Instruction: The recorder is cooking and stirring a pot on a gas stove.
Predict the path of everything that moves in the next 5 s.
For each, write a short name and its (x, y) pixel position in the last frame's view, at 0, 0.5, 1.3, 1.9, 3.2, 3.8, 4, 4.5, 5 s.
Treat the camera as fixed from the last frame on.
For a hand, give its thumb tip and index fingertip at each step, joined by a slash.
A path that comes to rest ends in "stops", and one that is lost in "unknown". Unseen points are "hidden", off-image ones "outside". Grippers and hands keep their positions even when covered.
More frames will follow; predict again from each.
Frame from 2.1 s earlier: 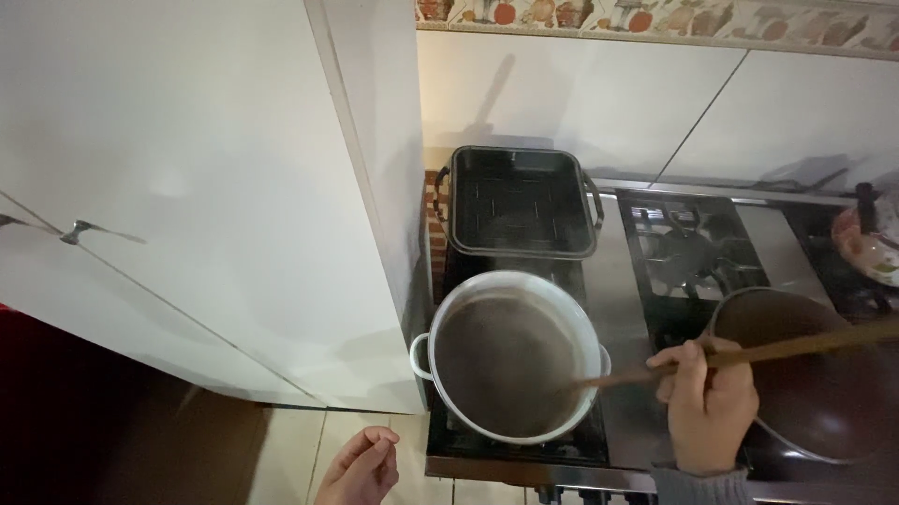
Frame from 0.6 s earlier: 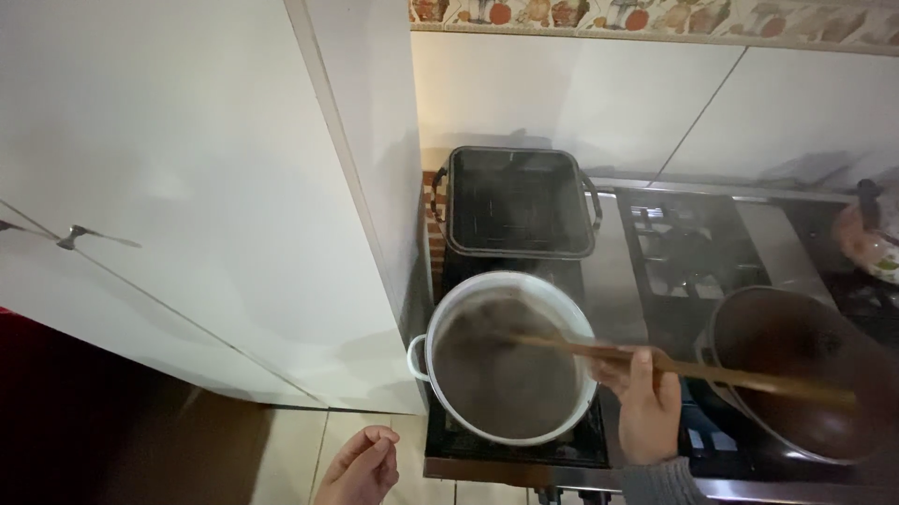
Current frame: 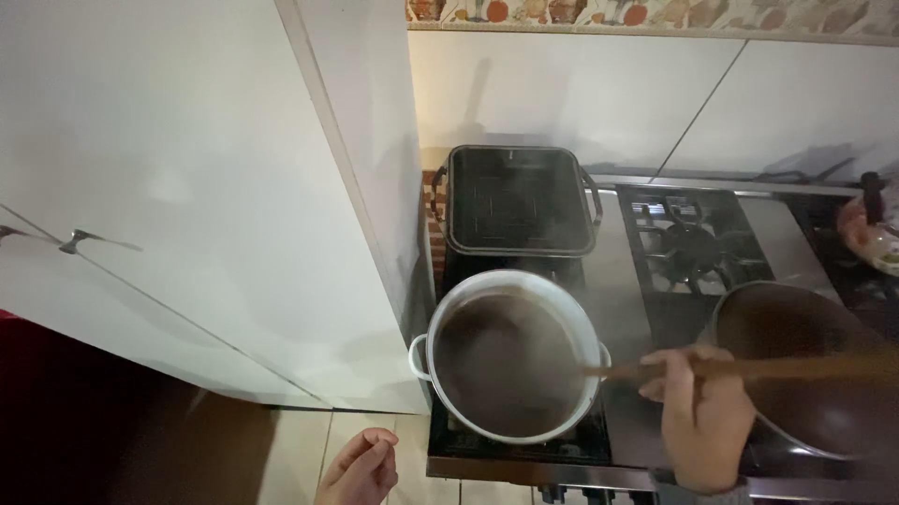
long wooden spoon: (716, 369) (683, 368) (680, 363) (710, 356) (727, 360) (654, 363) (707, 360) (690, 372) (688, 364)
right hand: (680, 353)/(672, 356) (668, 352)/(644, 356) (670, 351)/(646, 346) (690, 345)/(667, 365) (691, 350)/(676, 357) (643, 351)/(620, 358) (680, 352)/(667, 356) (652, 362)/(639, 359) (667, 355)/(655, 360)

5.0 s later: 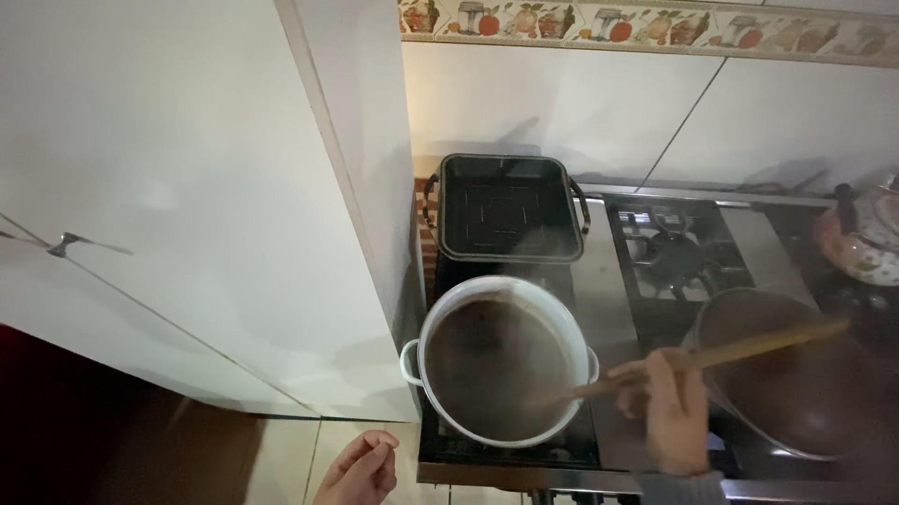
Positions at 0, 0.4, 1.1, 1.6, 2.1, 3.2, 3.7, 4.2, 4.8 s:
long wooden spoon: (677, 363) (696, 380) (681, 367) (660, 387) (670, 378) (678, 367) (696, 372) (669, 366) (662, 370)
right hand: (656, 355)/(645, 359) (658, 363)/(647, 363) (665, 355)/(647, 361) (635, 372)/(629, 363) (660, 363)/(646, 365) (664, 357)/(645, 364) (669, 359)/(660, 355) (662, 354)/(637, 365) (648, 359)/(624, 353)

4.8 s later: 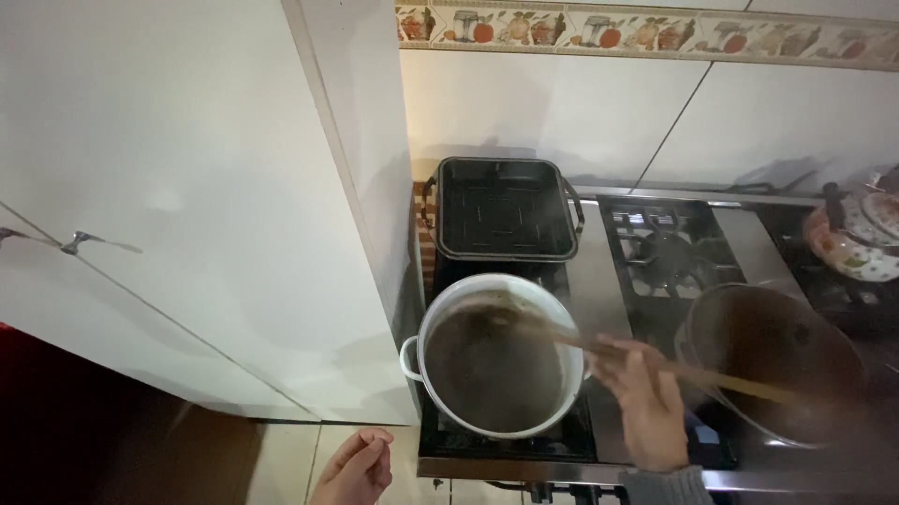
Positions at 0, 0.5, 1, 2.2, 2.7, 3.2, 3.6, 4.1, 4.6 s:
long wooden spoon: (652, 362) (692, 361) (690, 367) (655, 393) (672, 399) (642, 401) (682, 377) (715, 365) (687, 380)
left hand: (378, 442)/(385, 442) (342, 398)/(356, 398) (357, 364)/(360, 358) (356, 356)/(358, 348) (348, 353)/(358, 341) (351, 344)/(370, 335) stops
right hand: (637, 352)/(615, 347) (676, 352)/(656, 361) (683, 361)/(669, 350) (625, 376)/(612, 366) (666, 380)/(636, 382) (630, 383)/(600, 387) (731, 380)/(689, 369) (830, 401)/(766, 382) (698, 369)/(664, 365)

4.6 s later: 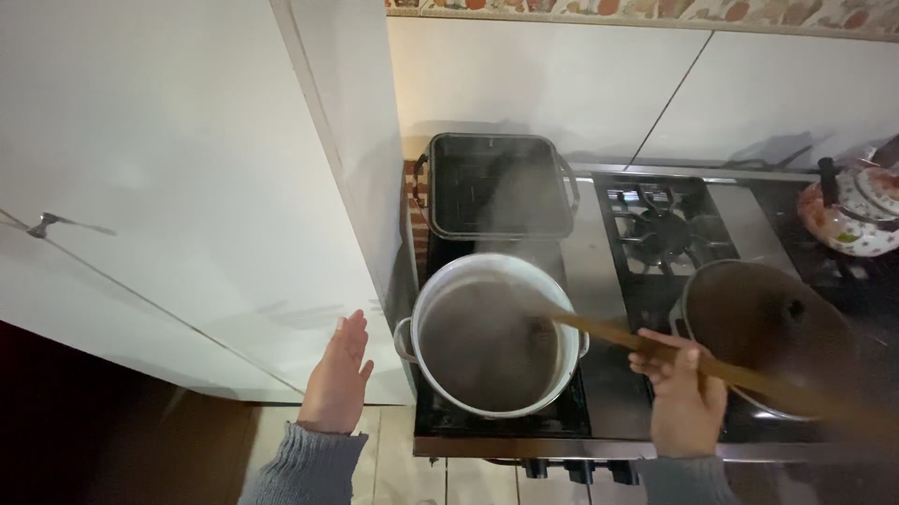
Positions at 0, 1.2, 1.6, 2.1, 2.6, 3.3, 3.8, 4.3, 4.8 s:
long wooden spoon: (683, 358) (658, 365) (690, 381) (652, 373) (624, 368) (643, 376) (710, 353) (728, 356) (708, 359)
left hand: (338, 326)/(357, 317) (330, 329)/(348, 320) (332, 329)/(349, 320) (328, 331)/(343, 320) stops
right hand: (694, 347)/(660, 343) (698, 356)/(662, 357) (692, 367)/(676, 354) (677, 361)/(651, 362) (624, 355)/(602, 359) (676, 371)/(646, 370) (812, 373)/(764, 363) (850, 404)/(794, 381) (782, 386)/(742, 363)

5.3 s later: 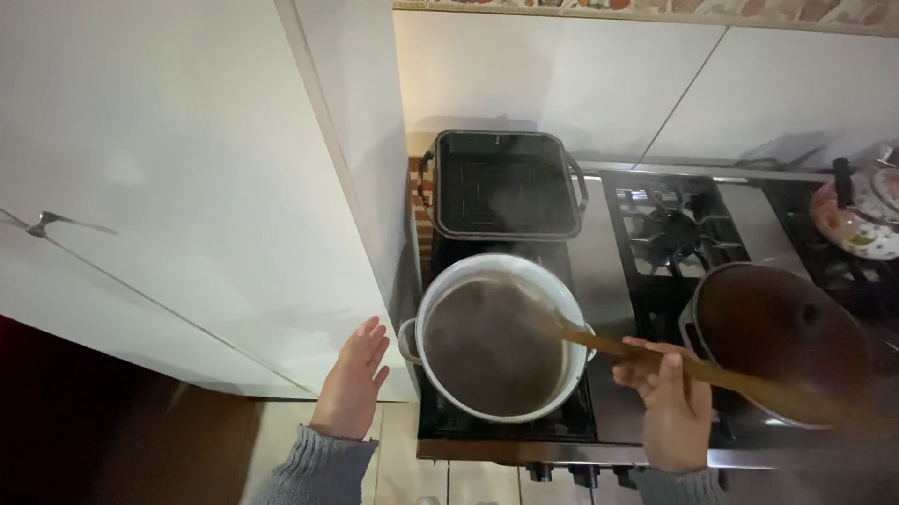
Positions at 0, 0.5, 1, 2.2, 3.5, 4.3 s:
long wooden spoon: (677, 365) (643, 370) (664, 361) (650, 382) (695, 395) (657, 404)
right hand: (674, 351)/(649, 345) (619, 359)/(608, 357) (638, 344)/(628, 334) (613, 359)/(604, 346) (652, 369)/(632, 374) (615, 375)/(610, 363)

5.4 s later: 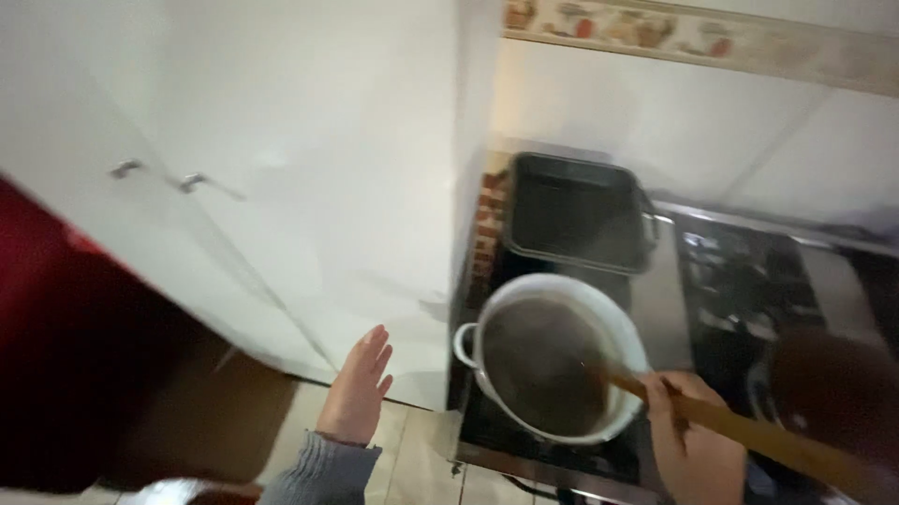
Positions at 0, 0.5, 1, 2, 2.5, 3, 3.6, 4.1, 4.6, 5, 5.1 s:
long wooden spoon: (695, 412) (651, 359) (654, 383) (679, 406) (709, 401) (730, 375) (699, 373) (755, 373) (735, 369) (705, 365) (726, 363)
left hand: (362, 341)/(375, 331) (300, 370)/(317, 357) (326, 363)/(342, 348) (412, 327)/(420, 320) (405, 328)/(413, 321) (403, 326)/(415, 320) (407, 331)/(417, 323) (421, 328)/(430, 325) stops
right hand: (656, 381)/(650, 381) (613, 340)/(603, 350) (611, 360)/(616, 355) (648, 397)/(643, 377) (681, 391)/(663, 386) (707, 360)/(686, 365) (703, 361)/(671, 358) (737, 362)/(715, 366) (714, 360)/(700, 354) (694, 355)/(671, 352) (709, 354)/(685, 359)

